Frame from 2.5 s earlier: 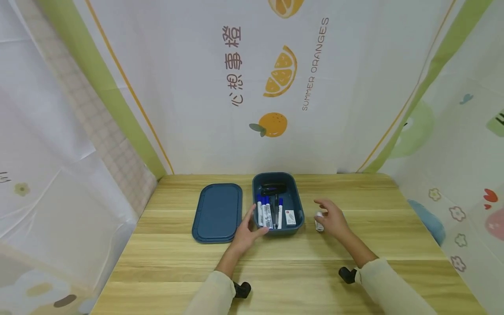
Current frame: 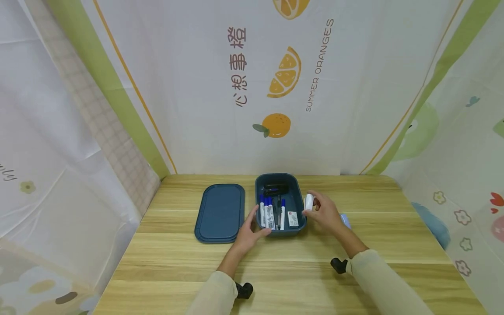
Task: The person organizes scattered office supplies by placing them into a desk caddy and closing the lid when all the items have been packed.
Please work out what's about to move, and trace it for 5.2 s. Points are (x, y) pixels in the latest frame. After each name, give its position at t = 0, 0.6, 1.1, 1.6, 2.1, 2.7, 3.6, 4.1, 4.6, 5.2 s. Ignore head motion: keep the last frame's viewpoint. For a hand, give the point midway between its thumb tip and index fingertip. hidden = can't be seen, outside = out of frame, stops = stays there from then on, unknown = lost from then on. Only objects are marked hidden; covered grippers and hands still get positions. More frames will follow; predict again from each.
small white stapler: (309, 203) (295, 200) (293, 200) (290, 199) stops
right hand: (302, 202) (289, 199) (287, 199) (284, 199) (285, 202) (284, 202) (275, 207) (272, 215) stops

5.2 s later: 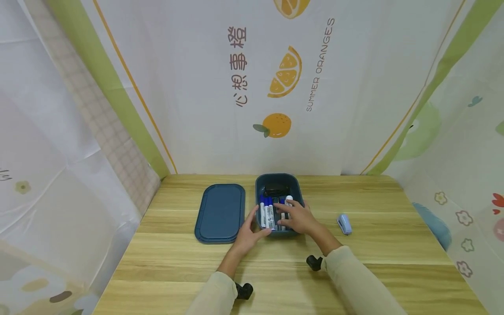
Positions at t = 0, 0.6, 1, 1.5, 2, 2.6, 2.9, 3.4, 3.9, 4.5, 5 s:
small light blue stapler: (344, 224) (344, 224) (344, 224) (344, 224) (344, 224) (345, 223) (345, 222) (331, 213) (308, 201) (296, 201) (294, 199)
right hand: (273, 214) (282, 208) (297, 206) (317, 211) (329, 216) (339, 221) (339, 222) (328, 213) (303, 202) (290, 201) (289, 199)

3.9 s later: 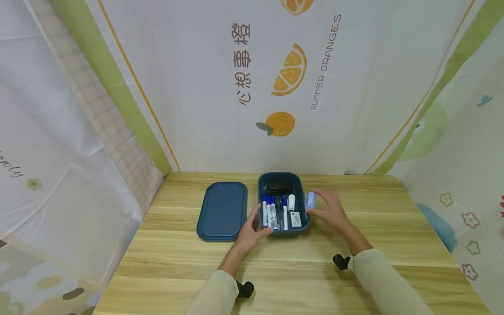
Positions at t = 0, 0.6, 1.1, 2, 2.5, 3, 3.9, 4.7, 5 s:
small light blue stapler: (311, 201) (298, 200) (297, 199) (295, 200) stops
right hand: (306, 201) (293, 200) (292, 199) (291, 200) (292, 200) (295, 204) (291, 200) (292, 203) (291, 206)

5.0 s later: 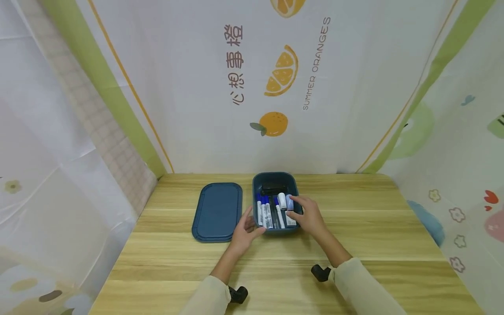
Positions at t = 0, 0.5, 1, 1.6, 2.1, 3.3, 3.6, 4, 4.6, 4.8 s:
dark blue plastic caddy lid: (217, 212) (217, 212) (217, 212) (217, 212) (217, 212) (213, 219) (211, 223) (211, 223) (211, 214) (212, 212)
left hand: (253, 218) (244, 213) (227, 209) (207, 206) (197, 208) (187, 217) (187, 220) (190, 222) (187, 212) (187, 208)
right hand: (285, 205) (273, 210) (251, 212) (229, 221) (229, 222) (232, 224) (231, 227) (226, 231) (228, 221) (230, 219)

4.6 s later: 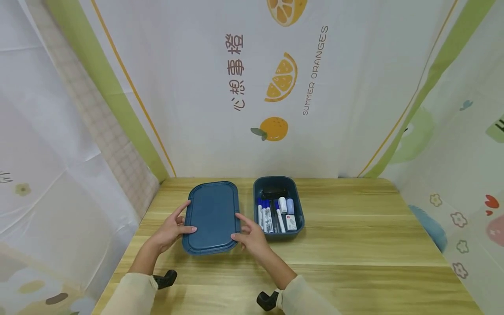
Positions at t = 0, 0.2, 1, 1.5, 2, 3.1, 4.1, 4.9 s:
dark blue plastic caddy lid: (212, 217) (213, 215) (230, 206) (241, 203) (249, 202) (268, 197) (279, 190) (282, 190)
left hand: (188, 215) (189, 211) (206, 204) (217, 203) (225, 203) (244, 197) (245, 189) (257, 172)
right hand: (229, 225) (231, 222) (250, 213) (260, 211) (269, 210) (289, 204) (290, 192) (283, 195)

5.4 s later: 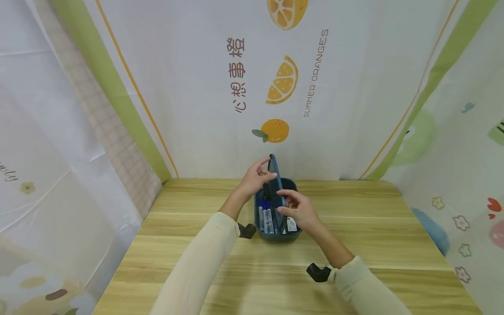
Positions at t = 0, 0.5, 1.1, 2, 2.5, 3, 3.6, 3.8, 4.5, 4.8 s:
dark blue plastic caddy lid: (276, 192) (274, 193) (267, 193) (268, 197) (271, 201) (272, 205) (274, 208) (275, 208) (278, 207) (279, 205)
left hand: (269, 166) (268, 166) (263, 169) (247, 174) (244, 178) (245, 186) (251, 195) (254, 198) (259, 203) (260, 203)
right hand: (274, 201) (270, 204) (264, 205) (283, 207) (286, 211) (288, 211) (289, 214) (290, 214) (291, 211) (291, 210)

